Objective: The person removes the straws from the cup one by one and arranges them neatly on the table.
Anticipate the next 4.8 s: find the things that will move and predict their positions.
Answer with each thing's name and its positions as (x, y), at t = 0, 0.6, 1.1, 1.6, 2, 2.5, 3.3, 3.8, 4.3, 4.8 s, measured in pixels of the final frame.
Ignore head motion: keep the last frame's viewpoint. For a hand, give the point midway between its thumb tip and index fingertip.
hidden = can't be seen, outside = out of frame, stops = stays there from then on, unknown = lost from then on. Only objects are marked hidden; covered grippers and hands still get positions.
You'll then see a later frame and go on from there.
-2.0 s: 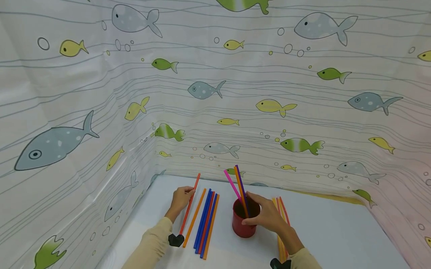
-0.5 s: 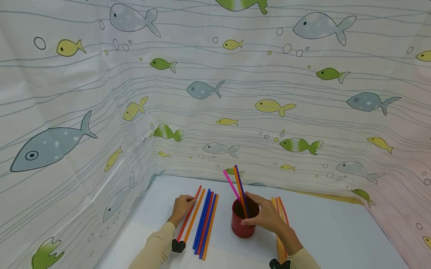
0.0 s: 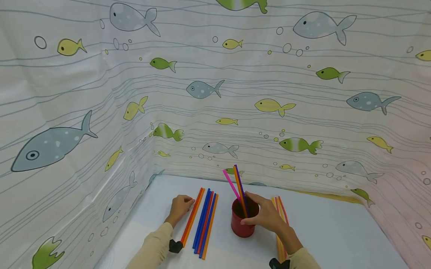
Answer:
pink straw: (235, 192) (235, 192) (235, 192) (235, 192) (235, 192) (235, 192) (236, 192) (234, 187) (231, 180) (227, 173)
left hand: (189, 202) (189, 202) (197, 191) (212, 183) (225, 187) (230, 191) (233, 189) (230, 183) (226, 173) (222, 165)

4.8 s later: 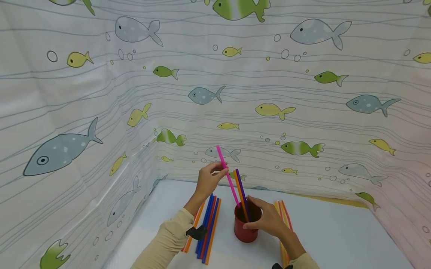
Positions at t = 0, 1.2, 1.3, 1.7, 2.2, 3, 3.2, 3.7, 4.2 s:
pink straw: (228, 176) (201, 187) (200, 189) (191, 193) (186, 201) (187, 212) (187, 214) (187, 216) (188, 217)
left hand: (223, 168) (199, 171) (197, 172) (189, 178) (186, 187) (189, 200) (190, 202) (189, 203) (189, 206)

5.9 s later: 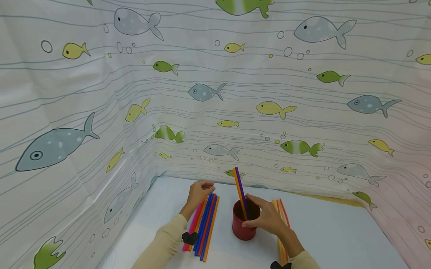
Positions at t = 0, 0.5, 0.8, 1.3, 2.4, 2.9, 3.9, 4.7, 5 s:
orange straw: (240, 194) (240, 194) (240, 194) (240, 195) (238, 190) (230, 176) (206, 183) (190, 198) (187, 203)
left hand: (210, 188) (227, 185) (232, 186) (235, 187) (232, 177) (223, 162) (204, 164) (191, 180) (188, 188)

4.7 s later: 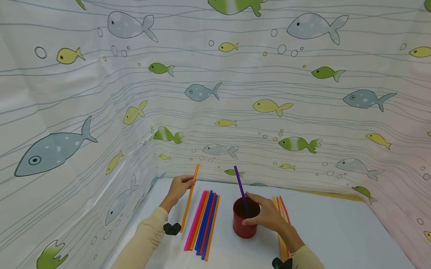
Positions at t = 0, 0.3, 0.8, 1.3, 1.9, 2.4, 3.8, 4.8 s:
orange straw: (190, 198) (187, 203) (187, 209) (187, 215) (189, 216) (190, 217) hidden (189, 225)
left hand: (191, 180) (188, 188) (188, 195) (188, 201) (190, 202) (191, 203) (208, 192) (237, 186)

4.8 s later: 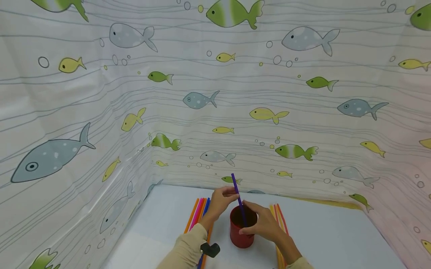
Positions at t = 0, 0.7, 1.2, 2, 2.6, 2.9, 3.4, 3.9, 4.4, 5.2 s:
purple straw: (239, 200) (239, 199) (238, 193) (225, 178) (207, 192) (198, 199) (188, 207) (184, 214) (186, 219) (187, 222)
left hand: (234, 193) (234, 191) (233, 182) (220, 160) (202, 174) (195, 180) (188, 191) (184, 200) (186, 205) (188, 208)

